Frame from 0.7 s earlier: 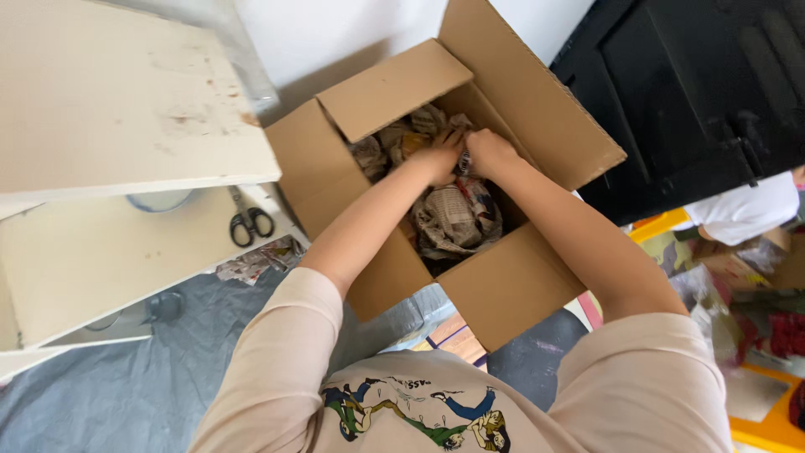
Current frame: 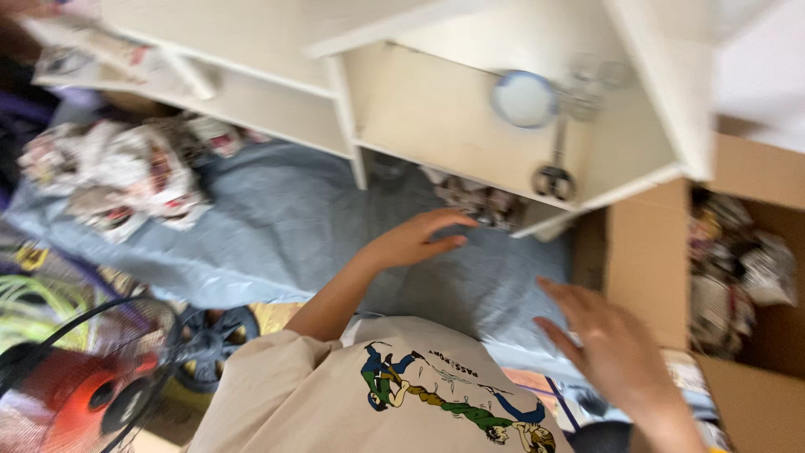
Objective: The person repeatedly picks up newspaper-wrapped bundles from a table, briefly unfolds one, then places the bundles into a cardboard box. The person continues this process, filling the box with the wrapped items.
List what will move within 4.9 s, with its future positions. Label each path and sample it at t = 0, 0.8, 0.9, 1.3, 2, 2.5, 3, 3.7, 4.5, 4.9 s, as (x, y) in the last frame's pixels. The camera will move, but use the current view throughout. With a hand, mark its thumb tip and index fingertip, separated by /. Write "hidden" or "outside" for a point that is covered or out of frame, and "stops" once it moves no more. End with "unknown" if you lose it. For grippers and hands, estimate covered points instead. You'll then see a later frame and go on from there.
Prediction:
newspaper bundle with red print: (145, 161) (145, 161) (136, 158) (146, 155) (228, 174) (416, 251) outside (679, 217) (672, 211) (768, 242)
left hand: (463, 244)/(475, 227) (131, 190)/(109, 184) (122, 183)/(105, 176) (120, 173)/(131, 165) (208, 173)/(206, 157) (404, 249)/(401, 216) (675, 391)/(700, 357) (681, 382)/(687, 353) (683, 379)/(701, 348) (560, 329)/(580, 314)
right hand: (535, 322)/(538, 277) (184, 195)/(163, 133) (168, 190)/(125, 130) (170, 188)/(128, 132) (258, 173)/(239, 168) (410, 277)/(446, 253) outside (703, 199)/(703, 189) (677, 212)/(710, 195) (736, 325)/(755, 287)

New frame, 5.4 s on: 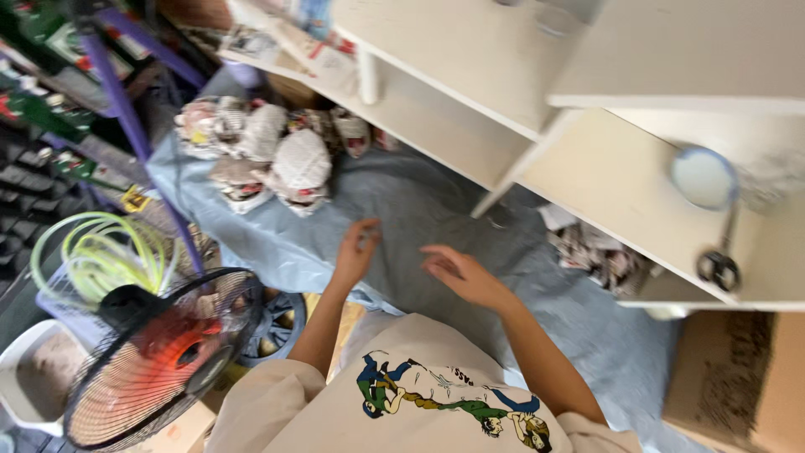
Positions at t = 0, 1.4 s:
left hand: (378, 231)/(375, 217) (289, 130)/(267, 122)
right hand: (432, 271)/(422, 252) (309, 164)/(321, 162)

